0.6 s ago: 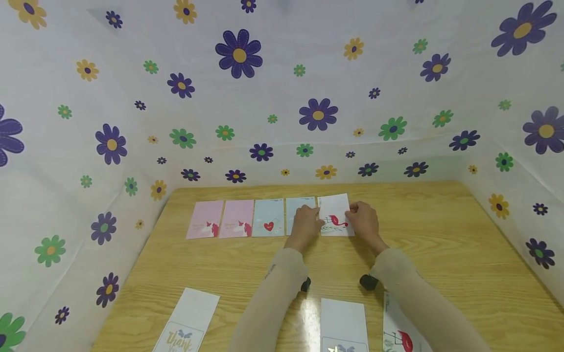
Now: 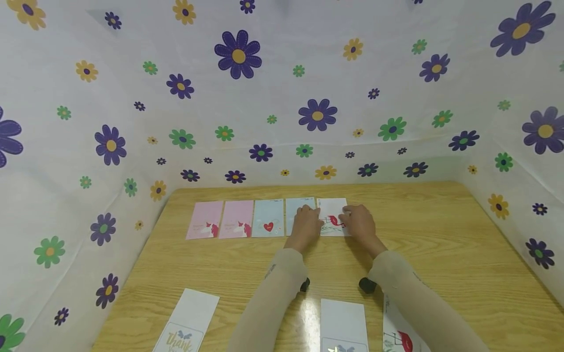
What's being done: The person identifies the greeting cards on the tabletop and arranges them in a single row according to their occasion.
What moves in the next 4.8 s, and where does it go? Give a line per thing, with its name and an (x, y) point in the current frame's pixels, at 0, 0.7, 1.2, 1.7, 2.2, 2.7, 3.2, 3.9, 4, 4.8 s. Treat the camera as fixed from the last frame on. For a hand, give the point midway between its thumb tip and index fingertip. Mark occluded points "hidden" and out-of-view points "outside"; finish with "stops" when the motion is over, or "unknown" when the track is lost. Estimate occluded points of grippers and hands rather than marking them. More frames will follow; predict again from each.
white flamingo card: (399, 334) (399, 334) (399, 334) (399, 334) (399, 334) (399, 334) (406, 330) (406, 331) (407, 331) (406, 323)
left hand: (322, 214) (323, 210) (339, 222) (360, 245) (380, 272) (386, 284) (389, 301) (388, 311) (388, 311) (388, 290)
right hand: (342, 211) (354, 207) (370, 221) (387, 242) (404, 263) (418, 287) (413, 308) (413, 313) (413, 312) (412, 302)

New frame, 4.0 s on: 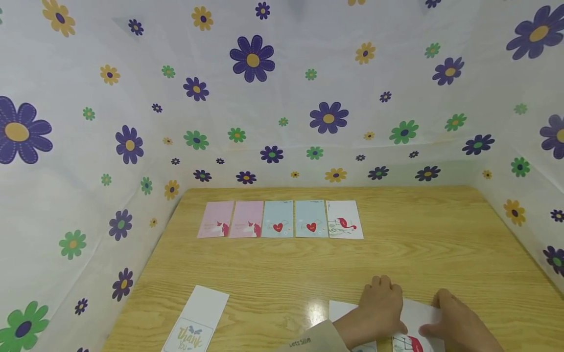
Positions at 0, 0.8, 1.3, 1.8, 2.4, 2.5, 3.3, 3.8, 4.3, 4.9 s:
white flamingo card: (418, 333) (417, 324) (412, 305) (407, 285) (407, 269) (405, 265) (404, 238) (402, 224) (398, 212) (394, 214)
left hand: (399, 316) (399, 294) (393, 283) (387, 264) (383, 250) (382, 246) (380, 223) (378, 211) (375, 204) (372, 207)
right hand: (424, 317) (423, 307) (423, 284) (419, 276) (423, 257) (422, 255) (420, 232) (419, 216) (416, 206) (409, 207)

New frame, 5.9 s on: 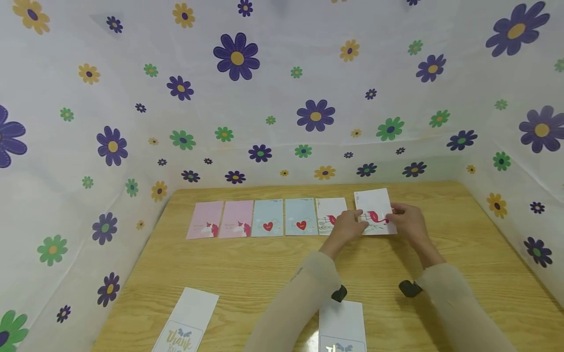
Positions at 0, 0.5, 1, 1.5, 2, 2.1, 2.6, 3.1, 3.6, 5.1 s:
left hand: (365, 218) (360, 216) (360, 219) (357, 225) (357, 227) (358, 225) (358, 222) (356, 225) (346, 217) (314, 290)
right hand: (387, 209) (383, 211) (382, 213) (377, 216) (376, 215) (376, 215) (376, 215) (376, 215) (383, 216) (354, 290)

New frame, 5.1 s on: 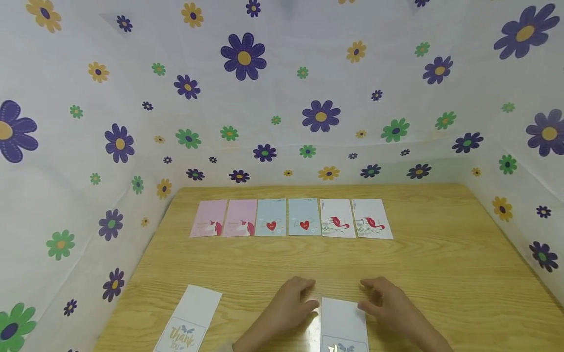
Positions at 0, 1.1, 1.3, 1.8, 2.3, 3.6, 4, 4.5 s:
white thank-you card: (345, 334) (341, 333) (341, 332) (341, 332) (335, 314) (344, 267) (354, 250) (366, 234)
left hand: (317, 289) (327, 308) (327, 307) (324, 309) (318, 290) (323, 257) (332, 241) (344, 226)
right hand: (357, 290) (350, 314) (350, 312) (349, 312) (349, 297) (362, 261) (372, 245) (385, 229)

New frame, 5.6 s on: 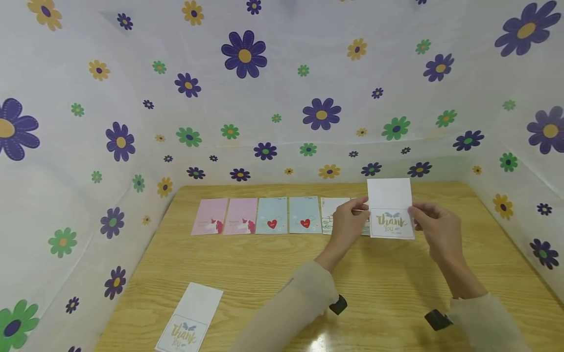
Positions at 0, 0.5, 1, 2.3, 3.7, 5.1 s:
white thank-you card: (390, 208) (395, 205) (403, 208) (410, 214) (405, 218) (408, 219)
left hand: (368, 204) (375, 206) (388, 216) (403, 228) (386, 231) (257, 242)
right hand: (408, 205) (410, 205) (416, 208) (424, 213) (417, 218) (334, 239)

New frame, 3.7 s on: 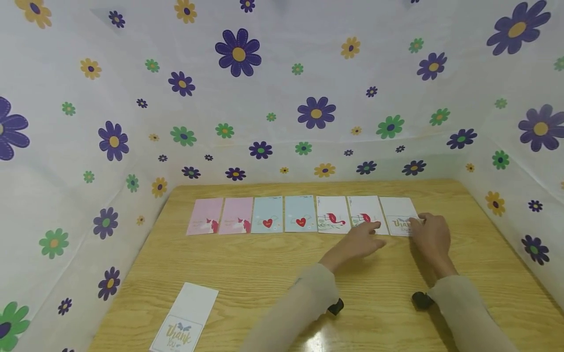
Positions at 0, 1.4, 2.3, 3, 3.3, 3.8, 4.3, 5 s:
white thank-you card: (185, 319) (185, 319) (185, 319) (186, 319) (187, 320) (187, 320) (188, 319) (215, 294)
left hand: (381, 229) (252, 241) (188, 273) (188, 300) (189, 306) (189, 309) (187, 306) (210, 287)
right hand: (412, 216) (330, 238) (251, 279) (222, 297) (217, 306) (216, 306) (217, 300) (238, 270)

